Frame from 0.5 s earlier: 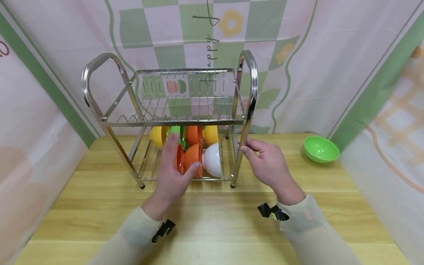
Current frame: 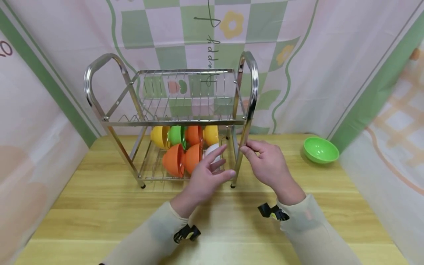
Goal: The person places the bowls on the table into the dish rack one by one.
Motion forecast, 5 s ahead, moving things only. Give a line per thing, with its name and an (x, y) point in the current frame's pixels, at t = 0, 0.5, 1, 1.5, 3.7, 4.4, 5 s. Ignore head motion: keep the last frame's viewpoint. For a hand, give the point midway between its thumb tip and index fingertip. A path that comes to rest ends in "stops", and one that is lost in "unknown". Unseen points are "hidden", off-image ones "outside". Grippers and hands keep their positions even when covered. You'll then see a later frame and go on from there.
left hand: (240, 157) (250, 158) stops
right hand: (248, 147) (249, 147) (249, 147) (250, 147) (350, 155) (341, 153) unknown

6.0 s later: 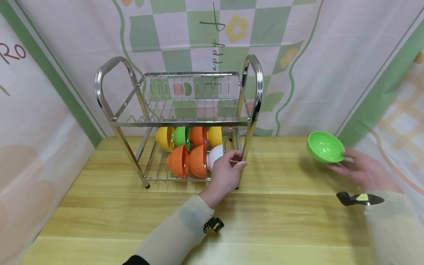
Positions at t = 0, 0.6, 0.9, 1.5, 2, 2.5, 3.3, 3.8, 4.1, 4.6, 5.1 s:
green plastic bowl: (326, 147) (317, 151) (311, 153) (304, 158) (302, 161) (293, 168) (271, 178) (259, 181) (254, 182) (250, 184) (240, 185)
left hand: (255, 160) (255, 159) (255, 159) (255, 159) (255, 158) (254, 159) (250, 170) (246, 174) (242, 174) (238, 175) (228, 173)
right hand: (346, 150) (340, 153) (334, 154) (327, 154) (326, 156) (317, 162) (296, 169) (285, 173) (280, 174) (275, 176) (278, 172)

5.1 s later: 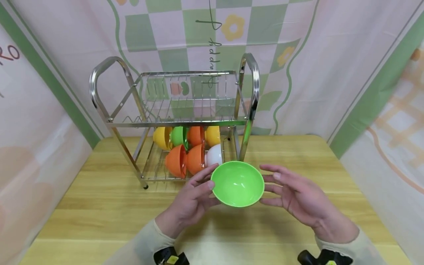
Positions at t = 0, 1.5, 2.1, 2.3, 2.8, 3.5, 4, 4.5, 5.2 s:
green plastic bowl: (238, 184) (171, 169) (159, 165) (152, 162) (148, 160) (153, 158) (157, 158) stops
left hand: (225, 172) (162, 163) (156, 161) (155, 161) (162, 163) (172, 162) (174, 162) (174, 159) (172, 157)
right hand: (276, 171) (248, 140) stops

